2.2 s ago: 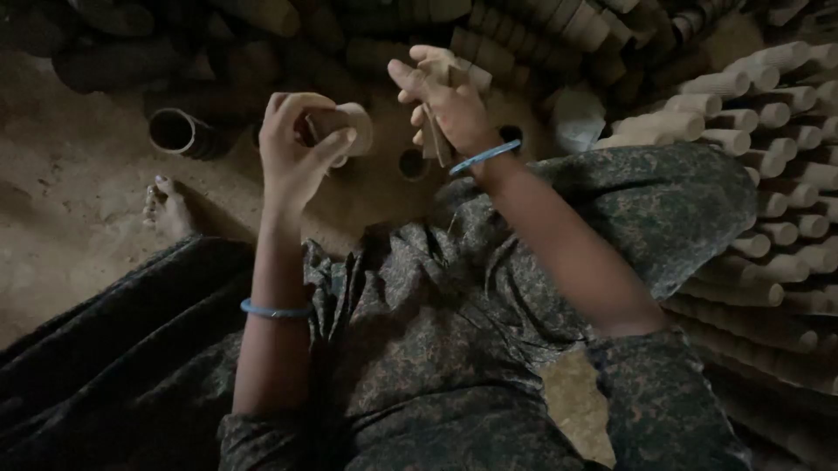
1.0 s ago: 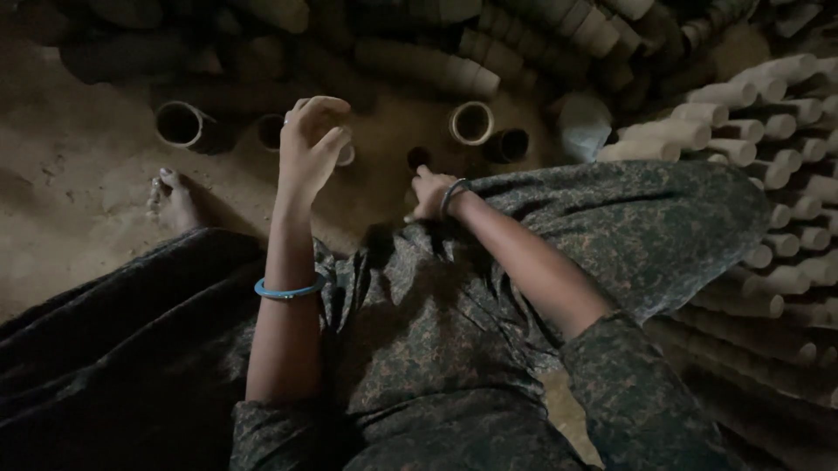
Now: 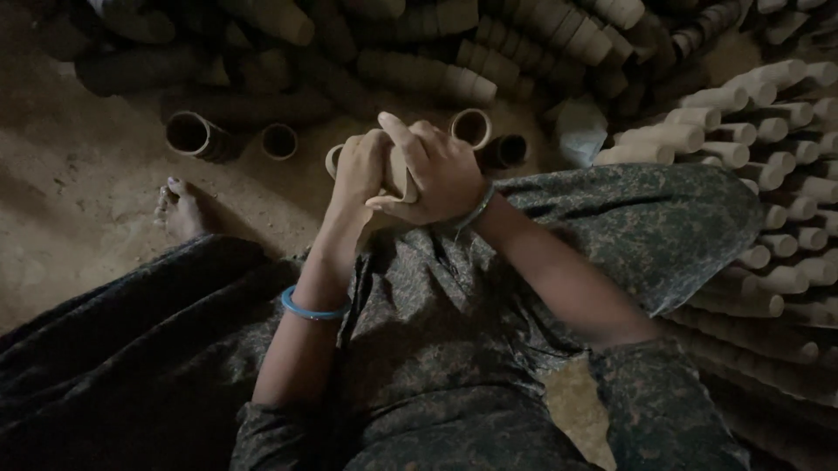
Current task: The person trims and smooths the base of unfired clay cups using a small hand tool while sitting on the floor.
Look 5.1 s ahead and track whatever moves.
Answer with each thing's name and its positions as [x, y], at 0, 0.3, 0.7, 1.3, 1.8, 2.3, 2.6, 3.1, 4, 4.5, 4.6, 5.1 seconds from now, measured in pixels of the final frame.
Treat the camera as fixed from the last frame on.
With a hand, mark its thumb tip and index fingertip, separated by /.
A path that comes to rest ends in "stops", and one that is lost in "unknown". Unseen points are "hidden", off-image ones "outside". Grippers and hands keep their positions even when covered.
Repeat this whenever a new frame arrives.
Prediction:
folded sandpaper piece: [406, 177] [409, 178] [417, 167] [394, 172] [402, 135] [439, 128] [441, 132] [441, 148] [371, 167] [410, 182] [409, 180] [423, 165]
unfired clay cup: [392, 167] [396, 160] [403, 157] [386, 162] [396, 178] [345, 141] [348, 159] [349, 164] hidden hidden hidden hidden
unfired clay cup: [279, 140] [279, 140] [279, 140] [279, 140] [279, 140] [279, 140] [279, 140] [281, 144] [358, 155] [388, 169] [385, 164] [402, 168]
left hand: [383, 134]/[401, 146] [374, 122]/[381, 139] [379, 127]/[387, 146] [381, 134]/[384, 159] [375, 137]/[393, 149] [368, 156]/[352, 129] [368, 166]/[365, 150] [294, 173]/[281, 157] [343, 105]/[359, 104] [385, 132]/[379, 144] [373, 123]/[374, 135] [395, 137]/[397, 154]
right hand: [367, 211]/[384, 118] [397, 132]/[389, 111] [376, 200]/[388, 115] [355, 182]/[370, 95] [394, 96]/[395, 99] [421, 77]/[436, 68] [418, 82]/[433, 69] [420, 98]/[428, 83] [348, 208]/[352, 96] [398, 117]/[388, 97] [395, 119]/[391, 90] [399, 103]/[386, 81]

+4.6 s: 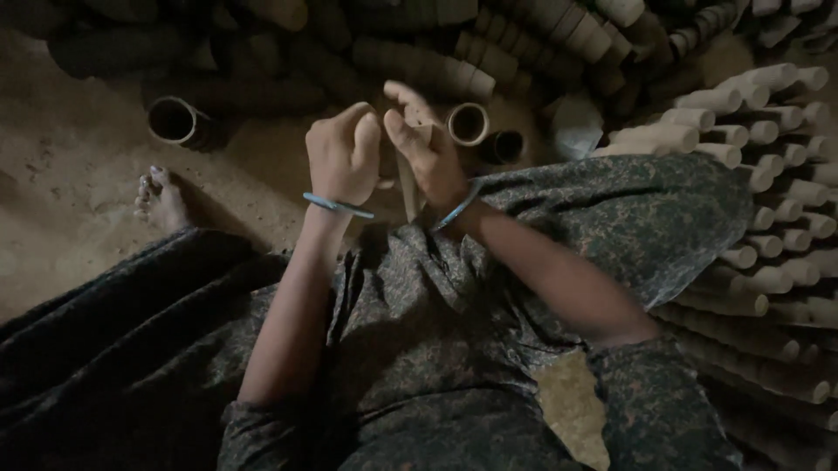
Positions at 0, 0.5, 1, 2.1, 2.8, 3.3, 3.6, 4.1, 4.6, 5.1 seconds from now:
folded sandpaper piece: [410, 177] [425, 161] [429, 135] [433, 145] [434, 145] [448, 156] [447, 142] [477, 123] [398, 160] [427, 177]
unfired clay cup: [386, 160] [404, 164] [350, 137] [342, 152] stops
unfired clay cup: [172, 120] [172, 120] [172, 120] [172, 113] [150, 67] [431, 103] [457, 67] hidden [395, 153] [413, 174]
unfired clay cup: hidden hidden hidden [186, 120] [206, 88] [385, 125] [382, 103] [347, 109] [288, 87] [281, 111]
left hand: [373, 117]/[374, 129] [397, 132]/[397, 149] [350, 110]/[335, 99] [210, 138]/[187, 123] [127, 88]/[130, 74] [376, 99]/[344, 49] [404, 108]/[383, 67] [318, 90]/[364, 76] [232, 79]/[267, 65] [223, 72]/[261, 75]
right hand: [397, 114]/[392, 83] [401, 97]/[387, 73] [422, 65]/[409, 70] [422, 80]/[419, 70] [420, 84]/[408, 73] [405, 126]/[406, 87] [426, 77]/[436, 98] [474, 61]/[472, 70] [393, 166]/[397, 160] [395, 154]/[419, 127]

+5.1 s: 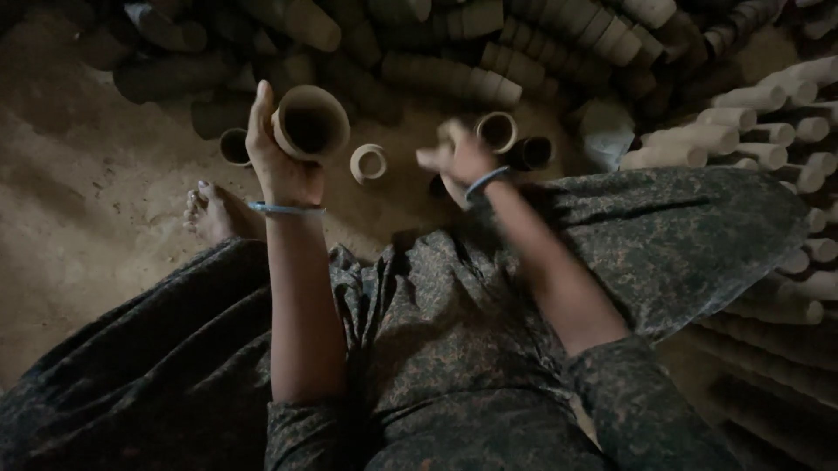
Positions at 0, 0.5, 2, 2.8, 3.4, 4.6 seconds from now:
folded sandpaper piece: [452, 181] [405, 181] [452, 121] [480, 94] [484, 109] hidden
unfired clay cup: [439, 187] [439, 187] [439, 187] [439, 187] [430, 173] [423, 165]
unfired clay cup: [309, 123] [399, 158] [362, 135] [353, 156] stops
left hand: [256, 89]/[290, 90] [393, 119]/[414, 117] [334, 105]/[346, 110] [411, 139]/[406, 140] [423, 181]/[418, 176] [441, 150]/[436, 135]
right hand: [420, 159]/[444, 131] [375, 202]/[354, 129] [436, 49]/[426, 54] [481, 25]/[457, 32] [482, 37]/[462, 22] [411, 173]/[397, 99]

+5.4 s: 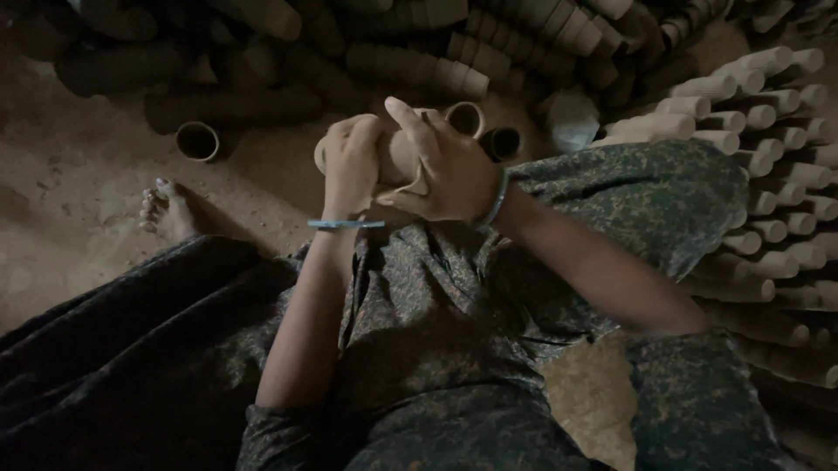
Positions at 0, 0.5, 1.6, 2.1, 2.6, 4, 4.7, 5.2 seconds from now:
folded sandpaper piece: [418, 170] [439, 177] [430, 181] [423, 182] [438, 157] [439, 117] [421, 161] [431, 168]
unfired clay cup: [397, 156] [413, 173] [406, 165] [377, 174] [268, 168] hidden [274, 177] [274, 177]
unfired clay cup: [196, 141] [196, 141] [196, 141] [196, 141] [196, 141] [265, 87] [400, 147] [399, 149]
left hand: [373, 120]/[386, 139] [389, 136]/[390, 136] [377, 118]/[381, 139] [342, 123]/[369, 139] [283, 171]/[261, 152] [225, 64]/[256, 56] [370, 103]/[372, 120] [384, 100]/[385, 127]
right hand: [378, 200]/[395, 101] [407, 119]/[391, 139] [400, 110]/[378, 94] [390, 101]/[341, 141] [433, 85]/[389, 93] [398, 119]/[431, 27] [405, 100]/[394, 69] [424, 102]/[401, 84]

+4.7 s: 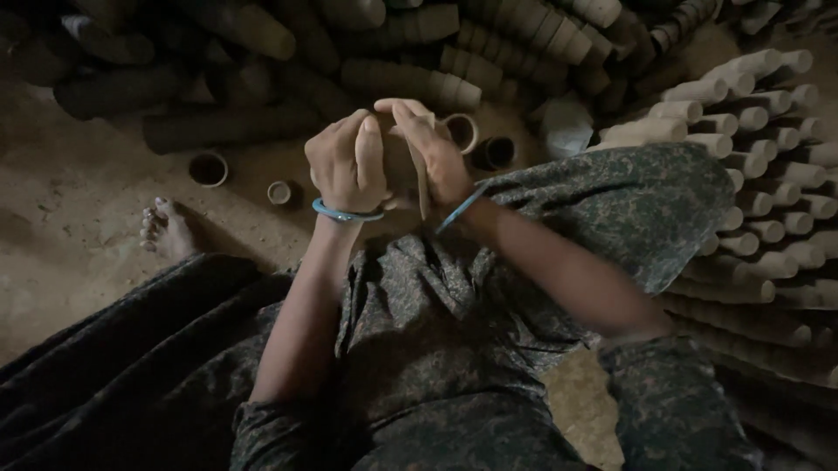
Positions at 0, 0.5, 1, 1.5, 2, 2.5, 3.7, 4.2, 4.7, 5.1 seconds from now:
folded sandpaper piece: [419, 173] [428, 180] [434, 165] [434, 126] [453, 137] [456, 141] [405, 178] [459, 162] [434, 164] [445, 140]
unfired clay cup: [397, 164] [401, 165] [413, 161] [385, 165] [271, 181] stops
unfired clay cup: [207, 169] [207, 169] [207, 169] [207, 169] [207, 169] [189, 169] [342, 178] [398, 170] [384, 168] [396, 159]
left hand: [368, 119]/[370, 134] [381, 115]/[383, 140] [398, 128]/[403, 153] [337, 121]/[361, 134] [279, 178]/[261, 164] [256, 169]/[227, 164] [392, 105]/[415, 112] [422, 136]/[415, 143] [404, 129]/[419, 144] [393, 119]/[395, 135]
right hand: [402, 114]/[391, 84] [421, 117]/[398, 99] [397, 190]/[408, 100] [445, 108]/[406, 69] [434, 79]/[421, 65] [429, 89]/[424, 71] [378, 237]/[352, 146] [437, 96]/[411, 86] [408, 170]/[421, 82] [410, 137]/[426, 64]

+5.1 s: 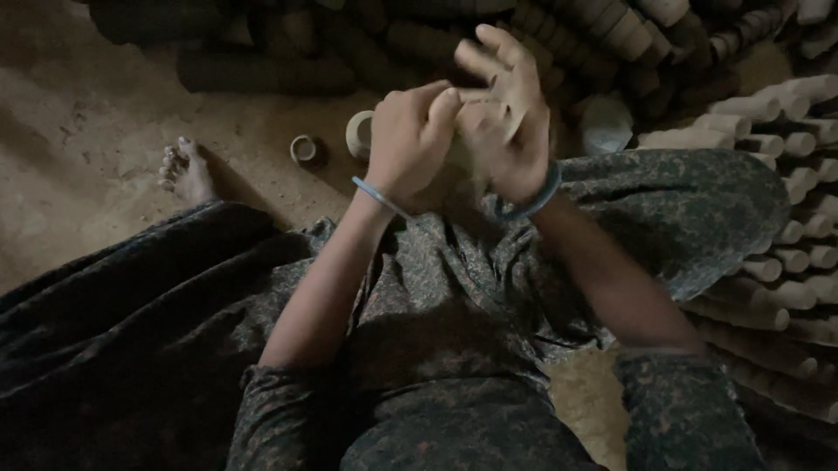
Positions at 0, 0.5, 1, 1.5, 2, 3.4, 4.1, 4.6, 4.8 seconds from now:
folded sandpaper piece: [504, 120] [488, 147] [509, 108] [503, 121] [493, 113] hidden [468, 176] [469, 142] [461, 154]
unfired clay cup: [471, 131] [479, 145] [308, 80] [307, 147] stops
unfired clay cup: hidden hidden hidden [491, 119] [490, 116] [448, 165] [455, 158] [441, 142] [441, 144]
left hand: [448, 91]/[444, 110] [451, 112]/[444, 114] [289, 56]/[265, 49] [305, 138]/[288, 125] [277, 81]/[268, 70] [468, 154]/[470, 143] [451, 118]/[460, 116] [429, 100]/[431, 117] [437, 113]/[441, 135]
right hand: [471, 111]/[496, 35] [474, 78]/[428, 81] [516, 47]/[508, 24] [482, 91]/[512, 62] [485, 130]/[508, 86] [422, 220]/[428, 131] [433, 203]/[441, 114] [431, 141]/[456, 62] [411, 172]/[427, 92]

